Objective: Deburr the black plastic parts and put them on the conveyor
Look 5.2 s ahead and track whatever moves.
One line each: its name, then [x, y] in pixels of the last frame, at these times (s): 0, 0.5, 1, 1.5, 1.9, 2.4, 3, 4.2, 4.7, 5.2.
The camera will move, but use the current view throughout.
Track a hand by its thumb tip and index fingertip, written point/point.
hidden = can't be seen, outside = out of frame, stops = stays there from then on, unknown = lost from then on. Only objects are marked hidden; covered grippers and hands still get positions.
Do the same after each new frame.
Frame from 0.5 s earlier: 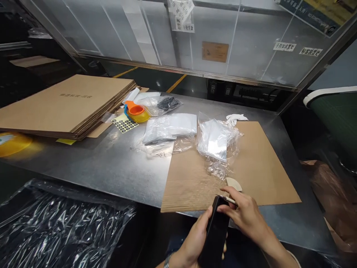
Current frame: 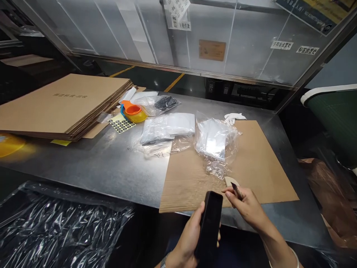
black plastic shell: [209, 227] [209, 228] [209, 228] [210, 229] [209, 225] [210, 192] [213, 189] [213, 189] [213, 192] [214, 215]
cream-handled utility knife: [239, 195] [226, 212] [237, 207] [236, 203] [235, 200] [251, 175] [260, 186] stops
small clear plastic bag: hidden hidden hidden hidden hidden hidden [217, 144] [219, 158] [205, 167] [207, 183]
right hand: [224, 196]/[223, 202] [212, 216]/[213, 208] [222, 195]/[220, 196] [222, 192]/[223, 205] [226, 189]/[222, 194] [248, 175]/[246, 172] [211, 156]/[212, 153] [223, 153]/[223, 158] [218, 191]/[220, 191] [222, 219]/[224, 230]

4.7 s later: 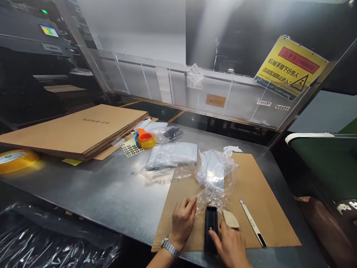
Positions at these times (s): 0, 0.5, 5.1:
black plastic shell: [211, 228] [210, 260] hidden
beige wedge-shaped block: [231, 220] [231, 220] outside
small clear plastic bag: [204, 197] [206, 216] hidden
left hand: [195, 204]/[200, 199] [201, 226]/[206, 226] outside
right hand: [216, 226]/[218, 227] [220, 263]/outside outside/[205, 256]

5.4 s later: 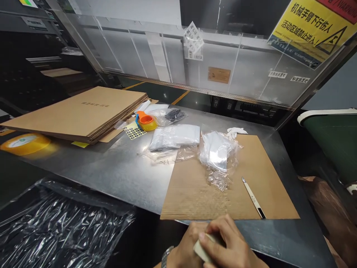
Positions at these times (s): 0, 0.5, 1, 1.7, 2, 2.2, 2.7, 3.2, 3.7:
black plastic shell: [214, 242] [206, 236] [198, 219] [203, 243] [202, 220] [197, 224] [192, 218] [207, 227] [212, 230]
beige wedge-shaped block: [205, 248] [214, 228] [212, 219] [210, 210] [191, 248] [202, 239] [222, 210] [230, 195] [230, 195]
left hand: [220, 256]/[210, 260] [211, 252]/[217, 227] [191, 196]/[200, 189] [202, 205]/[219, 209] [199, 198]/[209, 196] [196, 196]/[205, 194] [188, 195]/[195, 188] [217, 238]/[220, 210] [219, 246]/[224, 216]
right hand: [215, 258]/[204, 233] [217, 239]/[208, 215] unknown

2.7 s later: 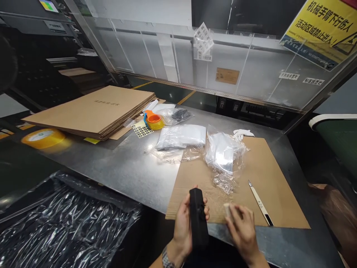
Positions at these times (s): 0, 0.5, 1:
black plastic shell: [199, 219] [214, 229] [220, 233]
beige wedge-shaped block: [229, 212] [238, 198] [238, 198]
left hand: [195, 195]/[201, 188] [226, 242]/[228, 213] [228, 250]/[232, 219]
right hand: [230, 218]/[228, 206] [224, 224]/[219, 213] [230, 234]/[228, 225]

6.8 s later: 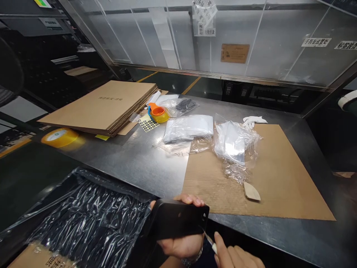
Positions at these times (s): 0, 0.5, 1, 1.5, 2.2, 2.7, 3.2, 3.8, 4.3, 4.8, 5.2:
black plastic shell: [181, 220] [183, 208] [195, 203] [197, 203] [203, 203] [206, 204] [217, 207] [230, 229] [233, 240] [233, 240] [223, 221]
cream-handled utility knife: hidden hidden [231, 232] [231, 234] [235, 234] [234, 232] [251, 224] [240, 219] [252, 208] [253, 205] [246, 229]
left hand: [158, 233]/[155, 203] [166, 211]/[170, 186] [181, 192]/[201, 189] [184, 193]/[204, 192] [191, 187]/[211, 191] [194, 190]/[212, 191] [211, 188]/[227, 201] [225, 201]/[242, 226] [229, 209]/[248, 244] [229, 208]/[248, 239] [215, 196]/[228, 208]

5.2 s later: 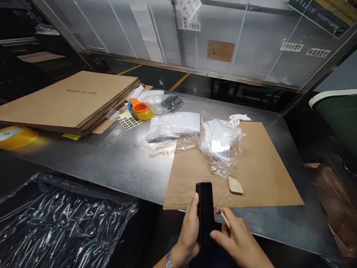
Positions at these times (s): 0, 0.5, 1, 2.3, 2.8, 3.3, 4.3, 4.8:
black plastic shell: [205, 216] [212, 228] hidden [206, 211] [199, 203] [200, 206] [200, 209] [204, 220]
cream-handled utility knife: [226, 221] [238, 199] [231, 205] [254, 184] [254, 184] [255, 184] [221, 230] [218, 219]
left hand: [198, 193]/[211, 203] [208, 201]/[224, 220] unknown
right hand: [214, 230]/[214, 217] [225, 189]/[225, 195] [218, 209]/[217, 209] [229, 191]/[225, 184] [207, 205]/[200, 199] [250, 182]/[245, 179] [222, 233]/[215, 207] [220, 224]/[213, 210]

